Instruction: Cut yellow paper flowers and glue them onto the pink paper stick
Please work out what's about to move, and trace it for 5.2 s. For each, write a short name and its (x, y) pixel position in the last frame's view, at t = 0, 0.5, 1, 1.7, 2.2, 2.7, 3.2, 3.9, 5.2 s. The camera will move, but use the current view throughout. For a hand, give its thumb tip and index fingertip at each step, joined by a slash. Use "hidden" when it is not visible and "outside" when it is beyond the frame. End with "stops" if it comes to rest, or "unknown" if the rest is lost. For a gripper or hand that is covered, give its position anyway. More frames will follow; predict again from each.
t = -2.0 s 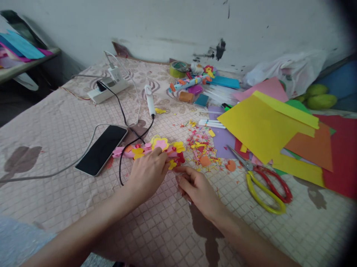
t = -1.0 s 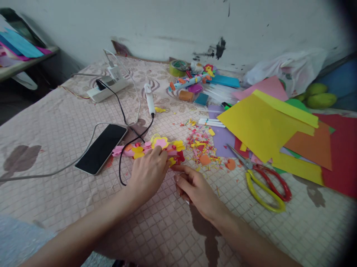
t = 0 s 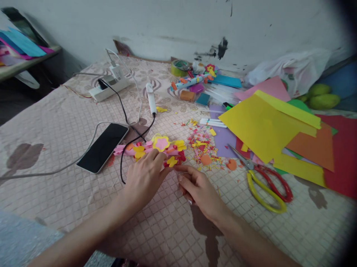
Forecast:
right hand: (177, 175)/(173, 170) (180, 176)/(174, 169) (179, 176)/(175, 170) (179, 176)/(176, 170) (180, 177)/(176, 171) (180, 177)/(176, 171) (183, 166)/(175, 163) (182, 162)/(171, 161) (179, 160)/(173, 162)

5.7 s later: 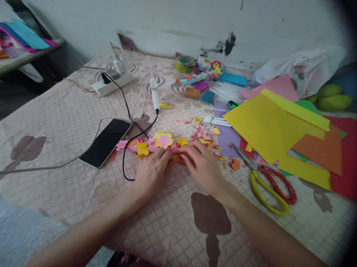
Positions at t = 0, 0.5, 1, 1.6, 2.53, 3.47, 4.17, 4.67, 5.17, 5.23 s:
pink paper stick with yellow flowers: (156, 145) (156, 146) (156, 146) (159, 152) stops
white hot glue gun: (155, 94) (155, 94) (155, 94) (155, 94) (155, 94) (150, 84) (121, 1) hidden hidden hidden
left hand: (171, 160)/(170, 162) (172, 160)/(171, 162) (171, 161)/(171, 162) (145, 157)/(146, 157) (148, 122)/(145, 111) (158, 86)/(157, 93) (151, 39)/(138, 43) unknown
right hand: (185, 156)/(178, 153) (184, 160)/(178, 160) (182, 160)/(175, 161) (196, 170)/(189, 167) (208, 201)/(202, 201) (205, 195)/(201, 197) (204, 175)/(200, 173) (205, 178)/(203, 176) (208, 147)/(206, 144) unknown

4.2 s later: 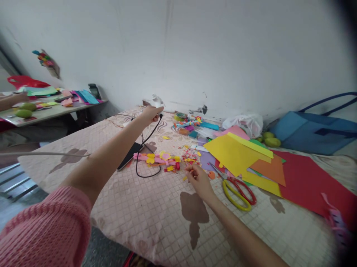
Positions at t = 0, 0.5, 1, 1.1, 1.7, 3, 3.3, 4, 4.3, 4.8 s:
pink paper stick with yellow flowers: (160, 159) (160, 159) (160, 159) (160, 159) (160, 159) (169, 151) (174, 145) (183, 139) (185, 143) (192, 159)
white hot glue gun: (158, 102) (164, 57) (171, 55) (169, 67) (155, 131) (155, 131) (155, 131) (156, 132) stops
left hand: (164, 109)/(160, 110) (173, 70)/(166, 72) (178, 71)/(172, 72) (175, 80)/(169, 82) (157, 138)/(155, 140) unknown
right hand: (188, 172)/(185, 172) (188, 174)/(188, 174) (191, 157)/(191, 158) unknown

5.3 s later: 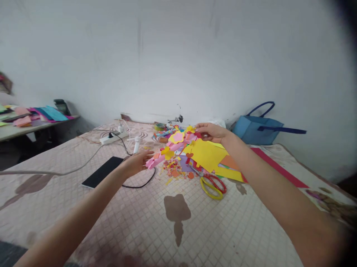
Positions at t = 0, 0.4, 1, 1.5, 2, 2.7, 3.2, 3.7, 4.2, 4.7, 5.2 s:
pink paper stick with yellow flowers: (175, 146) (180, 126) (182, 136) (180, 141) (178, 137) (178, 136) (176, 133) (174, 133) (174, 134) (175, 133) (177, 133)
left hand: (152, 152)/(154, 153) (167, 159)/(168, 159) (158, 141)/(165, 146) (163, 144)/(169, 150) (163, 142)/(168, 147) (162, 140)/(170, 146) (160, 140)/(167, 143) (158, 139)/(164, 141) (160, 140)/(165, 143) (161, 139)/(167, 141) (162, 139)/(168, 141)
right hand: (194, 133)/(197, 132) (202, 116)/(205, 115) (204, 124)/(206, 123) (201, 127)/(203, 125) (206, 132)/(204, 137) (199, 152)/(198, 154) (207, 160)/(206, 162) (227, 164)/(227, 168) (197, 148)/(194, 147) (194, 149)/(190, 148) (185, 149)/(186, 145)

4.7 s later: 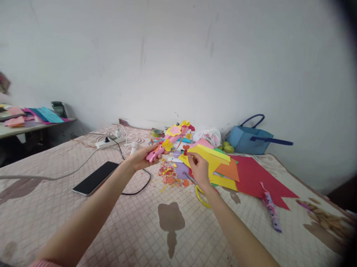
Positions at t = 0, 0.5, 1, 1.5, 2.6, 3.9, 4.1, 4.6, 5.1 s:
pink paper stick with yellow flowers: (172, 139) (174, 140) (173, 140) (174, 141) (171, 146) (171, 150) (170, 149) stops
left hand: (158, 145)/(164, 147) (160, 145)/(165, 147) (160, 146)/(165, 148) (162, 146)/(165, 149) (162, 151)/(164, 153) (164, 157)/(166, 158) (162, 156)/(164, 156) (159, 156)/(161, 156) (158, 156)/(162, 157)
right hand: (190, 156)/(186, 155) (181, 156)/(182, 152) (175, 162)/(176, 166) (179, 161)/(179, 159) (177, 163)/(179, 165) (175, 165)/(178, 167) (183, 165)/(186, 167) (208, 158)/(209, 160) (178, 162)/(181, 161)

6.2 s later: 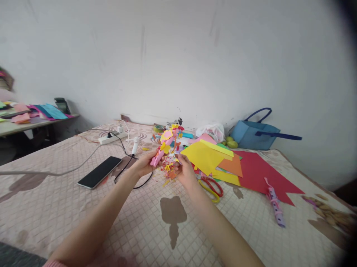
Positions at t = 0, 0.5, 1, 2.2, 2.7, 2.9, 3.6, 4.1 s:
right hand: (177, 156)/(180, 158) (184, 152)/(186, 154) (201, 158)/(203, 158) (177, 151)/(178, 153) (201, 150)/(203, 151) (227, 151)/(227, 152) (174, 156)/(176, 151) (187, 153)/(190, 153)

